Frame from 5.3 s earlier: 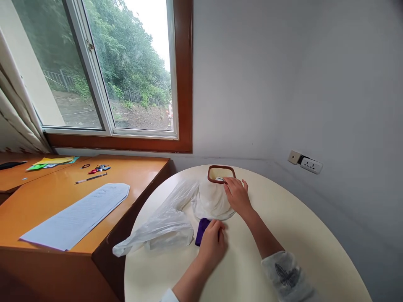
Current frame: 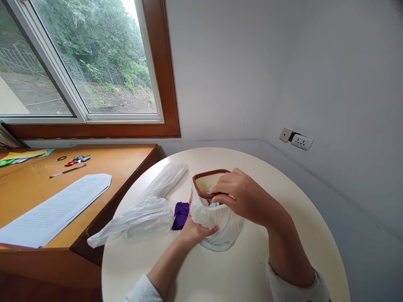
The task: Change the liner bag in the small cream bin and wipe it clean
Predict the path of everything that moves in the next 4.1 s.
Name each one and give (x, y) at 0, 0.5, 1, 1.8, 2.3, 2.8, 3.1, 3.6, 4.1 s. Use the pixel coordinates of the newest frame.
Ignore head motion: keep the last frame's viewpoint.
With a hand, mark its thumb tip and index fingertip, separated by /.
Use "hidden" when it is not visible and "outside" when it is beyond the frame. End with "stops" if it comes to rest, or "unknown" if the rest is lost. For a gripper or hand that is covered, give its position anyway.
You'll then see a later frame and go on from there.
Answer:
brown bin rim ring: (213, 185) (212, 186) (212, 171) (240, 160) (249, 152) (248, 150) (247, 152) (248, 151) (252, 148)
right hand: (216, 194)/(213, 202) (213, 198)/(217, 209) (214, 192)/(214, 202) (236, 168)/(234, 172) (268, 147)/(263, 149) (277, 142)/(268, 148) (278, 141)/(268, 148) (273, 142)/(269, 150) (282, 141)/(276, 159)

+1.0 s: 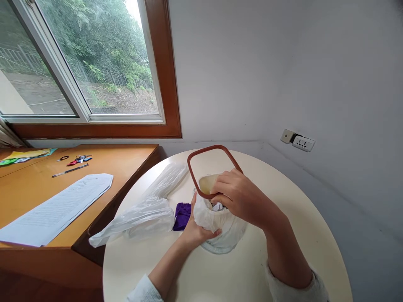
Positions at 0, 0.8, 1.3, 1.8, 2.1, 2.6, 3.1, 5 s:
brown bin rim ring: (214, 172) (244, 162) (252, 153) (253, 150) (252, 152) (254, 151) (257, 148) (295, 224)
right hand: (216, 193)/(216, 203) (238, 170)/(236, 174) (270, 148)/(265, 150) (279, 143)/(270, 150) (280, 143)/(270, 150) (275, 144)/(271, 152) (285, 143)/(278, 161) (279, 226)/(277, 227)

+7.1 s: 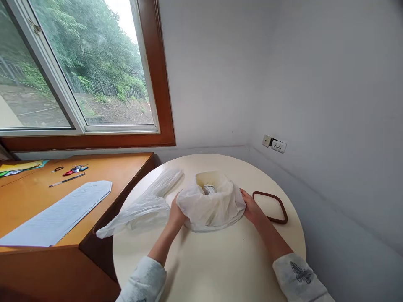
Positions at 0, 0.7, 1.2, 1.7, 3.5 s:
white liner bag with paper trash: (211, 205) (209, 187) (214, 191) (210, 196) (210, 157)
left hand: (189, 205)/(190, 200) (170, 175)/(175, 168) (154, 196)/(171, 176) (151, 196)/(156, 194) (216, 181)/(210, 152)
right hand: (237, 195)/(233, 188) (243, 173)/(242, 160) (265, 181)/(261, 171) (263, 194)/(255, 182) (205, 122)/(207, 122)

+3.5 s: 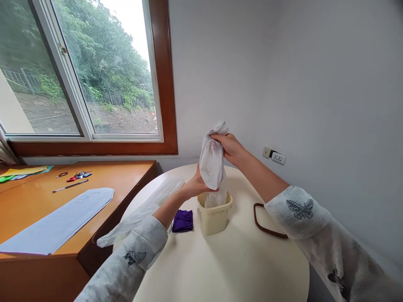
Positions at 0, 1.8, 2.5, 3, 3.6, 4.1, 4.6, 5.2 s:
small cream bin: (214, 212) (214, 212) (212, 201) (207, 190) stops
white liner bag with paper trash: (213, 168) (218, 165) (261, 165) (240, 193) (219, 240) (210, 241) (207, 234) (207, 237)
left hand: (219, 191)/(213, 163) (216, 160)/(205, 141) (210, 207)/(201, 187) (218, 199)/(207, 169) (220, 211)/(225, 213) (215, 224)/(217, 227) (205, 224)/(210, 225) (203, 225)/(206, 227)
right hand: (210, 136)/(212, 137) (210, 155)/(212, 159) (262, 111)/(267, 120) (230, 162)/(235, 162) (238, 166)/(246, 169) (245, 172)/(254, 172) (244, 173)/(252, 172) (244, 178)/(249, 176)

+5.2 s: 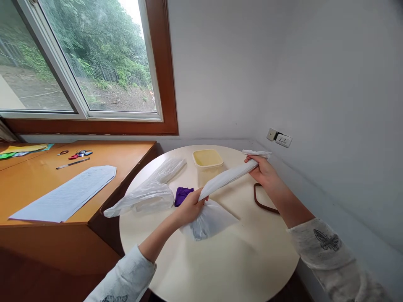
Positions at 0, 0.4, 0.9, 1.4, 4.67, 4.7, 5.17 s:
white liner bag with paper trash: (208, 211) (205, 220) (201, 224) (201, 225) (214, 212) (214, 212) (217, 210)
left hand: (204, 200)/(206, 202) (206, 195)/(208, 203) (202, 195)/(204, 206) (203, 199)/(201, 211) (214, 185)/(219, 185) (215, 185)/(219, 184) (218, 193)/(219, 185)
right hand: (247, 157)/(253, 155) (245, 159)/(250, 155) (243, 165)/(250, 156) (222, 195)/(215, 164) unknown

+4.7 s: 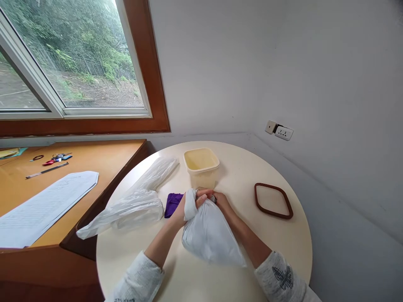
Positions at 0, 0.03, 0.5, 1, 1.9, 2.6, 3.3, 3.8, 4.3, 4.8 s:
white liner bag with paper trash: (210, 230) (210, 230) (214, 223) (217, 222) (217, 224) (218, 221) (203, 214) (206, 215) (210, 214) (210, 215)
left hand: (209, 195)/(215, 193) (209, 195)/(215, 192) (214, 203)/(215, 191) (217, 206)/(218, 198) (217, 204)/(216, 200) (214, 204)/(211, 203) (204, 200)/(205, 202) (203, 204)/(204, 204) (204, 204)/(207, 208) (209, 207)/(213, 204)

